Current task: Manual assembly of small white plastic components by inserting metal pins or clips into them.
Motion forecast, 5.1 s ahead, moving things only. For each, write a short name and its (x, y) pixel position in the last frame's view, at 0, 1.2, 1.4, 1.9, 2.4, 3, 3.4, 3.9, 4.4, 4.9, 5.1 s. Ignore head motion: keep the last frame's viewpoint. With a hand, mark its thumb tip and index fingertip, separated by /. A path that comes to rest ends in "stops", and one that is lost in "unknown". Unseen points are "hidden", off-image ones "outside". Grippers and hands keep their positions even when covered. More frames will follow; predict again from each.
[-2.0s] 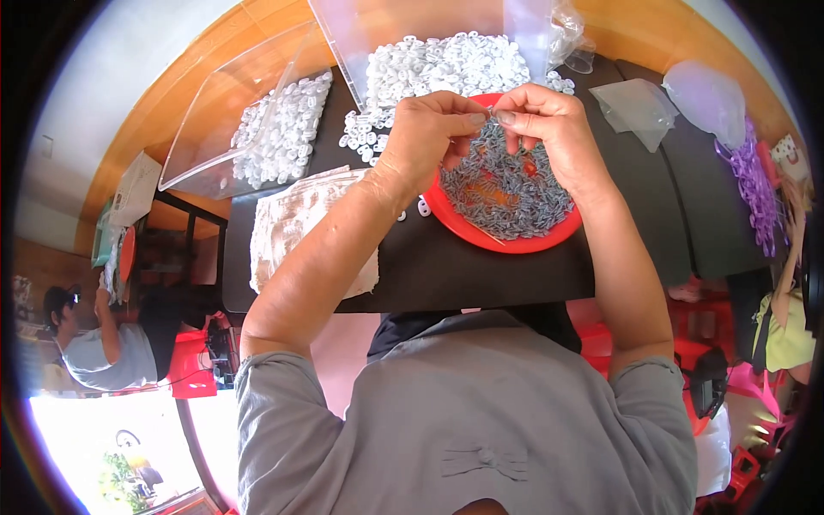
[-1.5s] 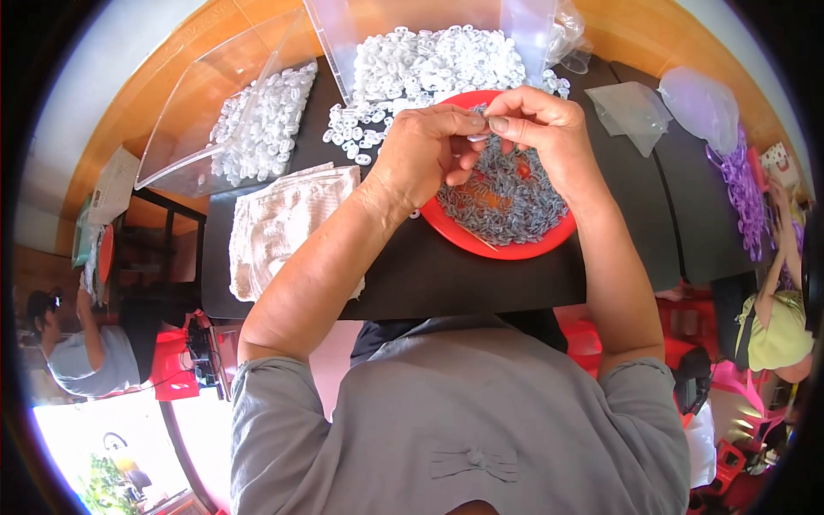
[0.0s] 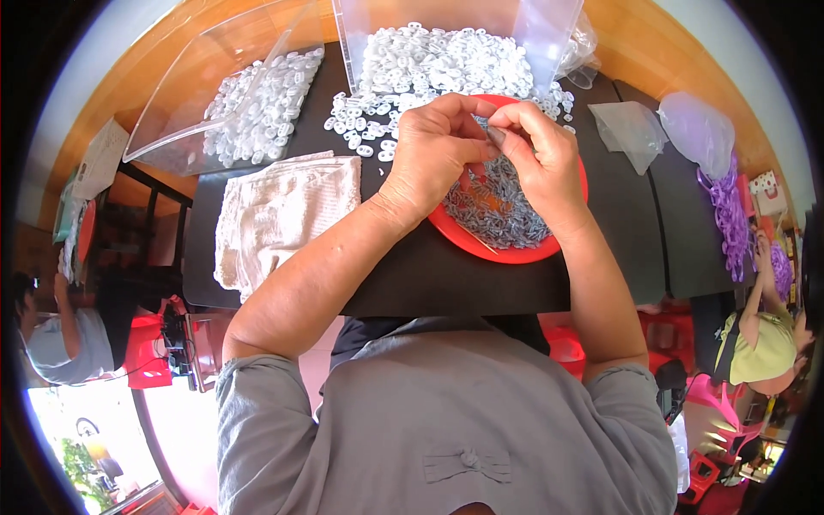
white oval plastic piece: hidden hidden hidden hidden hidden hidden hidden (340, 115) (344, 99) (385, 107) (407, 112)
left hand: (493, 148)/(492, 119) (482, 123)/(483, 129) (480, 121)/(481, 130) (487, 127)/(483, 137) (487, 126)/(483, 135) (478, 128)/(478, 136) (487, 135)/(486, 137) (498, 148)/(503, 143) (494, 133)/(499, 132) (469, 104)/(473, 109) (459, 94)/(466, 97)
right hand: (500, 129)/(500, 124) (506, 122)/(503, 121) (508, 123)/(509, 125) (505, 126)/(507, 124) (505, 125)/(507, 123) (490, 134)/(489, 137) (506, 127)/(501, 125) (345, 113)/(345, 110) (354, 100)/(354, 91) (477, 153)/(477, 148) (471, 155)/(460, 148)

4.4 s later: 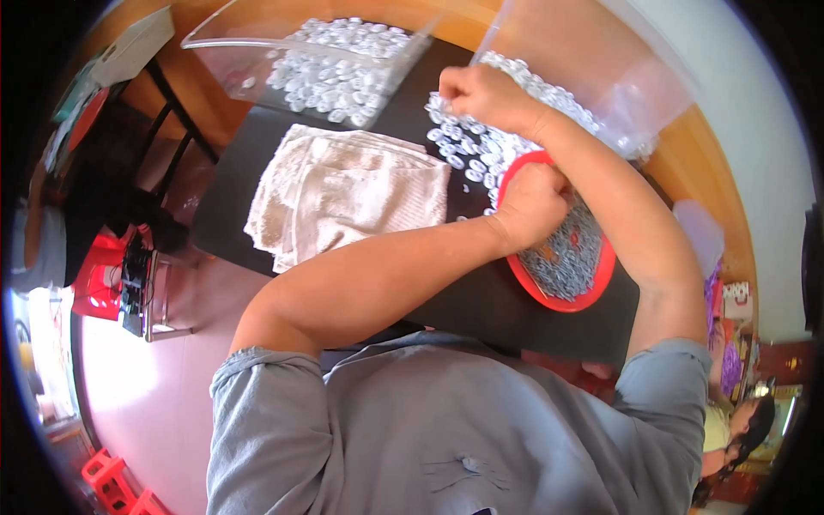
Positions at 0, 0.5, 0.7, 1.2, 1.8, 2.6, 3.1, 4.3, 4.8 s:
white oval plastic piece: (445, 100) (494, 131) (516, 147) (573, 195) (603, 189) (595, 189) (600, 202) (599, 195) (596, 188)
left hand: (567, 194)/(570, 194) (567, 165)/(566, 170) (567, 154)/(569, 159) (573, 152)/(572, 157) (584, 184)/(579, 191) (584, 183)/(579, 189) (602, 212)/(602, 197) (597, 199)/(587, 194) (593, 190)/(584, 197)
right hand: (456, 106)/(458, 98) (562, 209)/(564, 206) (559, 210)/(555, 202) (580, 203)/(579, 193) (610, 191)/(600, 186) (602, 193)/(596, 188) (611, 204)/(601, 206) (612, 199)/(599, 201) (609, 195)/(596, 194)

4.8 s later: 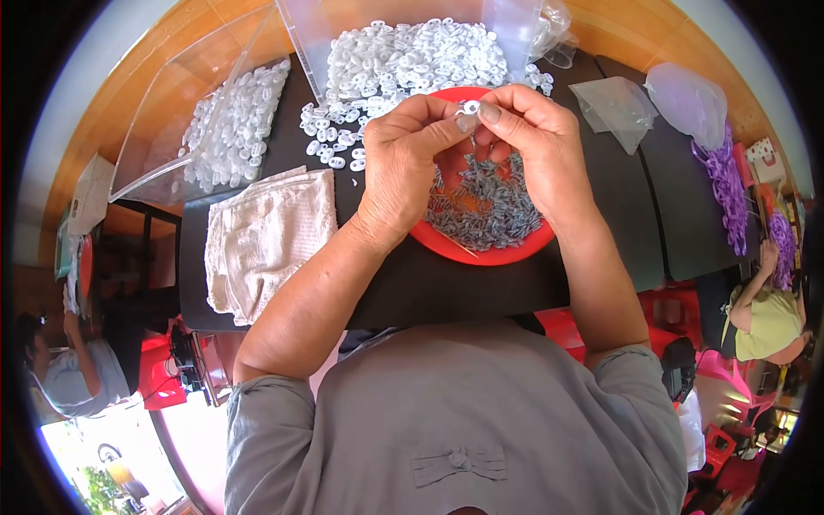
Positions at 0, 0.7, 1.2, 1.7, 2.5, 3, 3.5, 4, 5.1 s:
white oval plastic piece: (470, 108) (471, 116) (480, 122) (475, 134) (452, 121) hidden hidden hidden hidden
small gray metal pin: hidden hidden hidden hidden hidden hidden (467, 145) (477, 127) (472, 125)
left hand: (465, 114)/(465, 126) (475, 126)/(470, 133) (487, 139)/(479, 112) (493, 162)/(484, 123) (476, 130)/(452, 118) (206, 76)/(194, 69) (359, 131)/(351, 130) (406, 106)/(405, 108) (455, 121)/(454, 127)
right hand: (487, 107)/(477, 114) (484, 113)/(478, 124) (495, 112)/(488, 127) (486, 121)/(480, 139) (475, 117)/(472, 135) (485, 162)/(493, 153) (480, 144)/(481, 141) (487, 128)/(478, 123) (484, 124)/(473, 112)

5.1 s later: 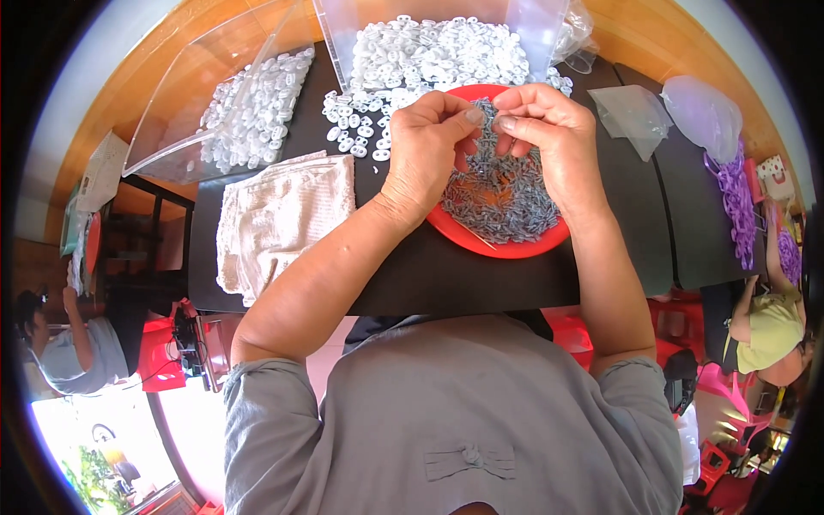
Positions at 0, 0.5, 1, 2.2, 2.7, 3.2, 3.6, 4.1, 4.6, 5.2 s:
right hand: (508, 119)/(497, 107) (507, 120)/(498, 101) (507, 120)/(499, 103) (502, 116)/(495, 99) (507, 121)/(500, 107) (503, 137)/(498, 134) (514, 123)/(504, 117) (514, 141)/(512, 131) (505, 135)/(502, 133) (503, 123)/(500, 116)

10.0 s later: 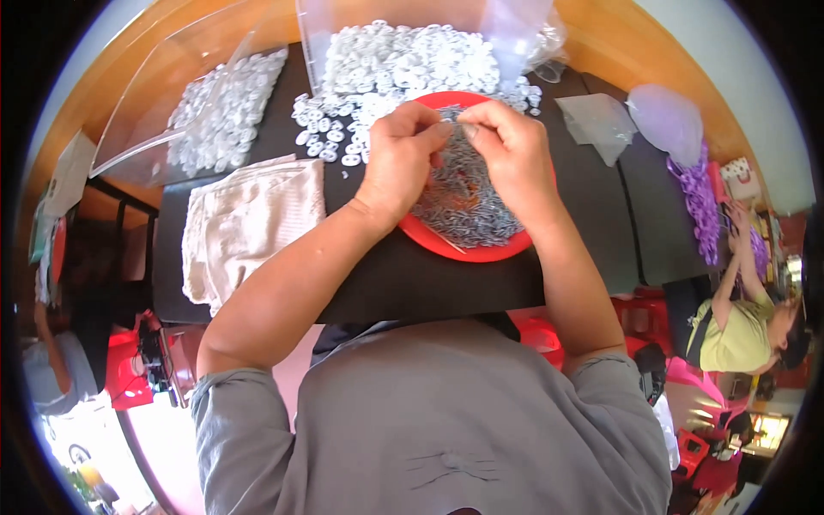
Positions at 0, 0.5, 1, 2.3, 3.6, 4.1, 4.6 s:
white oval plastic piece: hidden (538, 124) (549, 100) (466, 114) (462, 130) (464, 120) (466, 134)
left hand: (449, 128)/(447, 132) (451, 129)/(448, 133) (451, 123)/(449, 128) (462, 119)/(458, 126) (481, 142)/(468, 126) (475, 139)/(465, 116) (482, 153)/(469, 130)
right hand: (482, 123)/(479, 118) (545, 124)/(547, 120) (551, 97)/(542, 103) (476, 107)/(467, 115) (480, 118)/(471, 141) (478, 111)/(468, 130) (478, 121)/(471, 141)

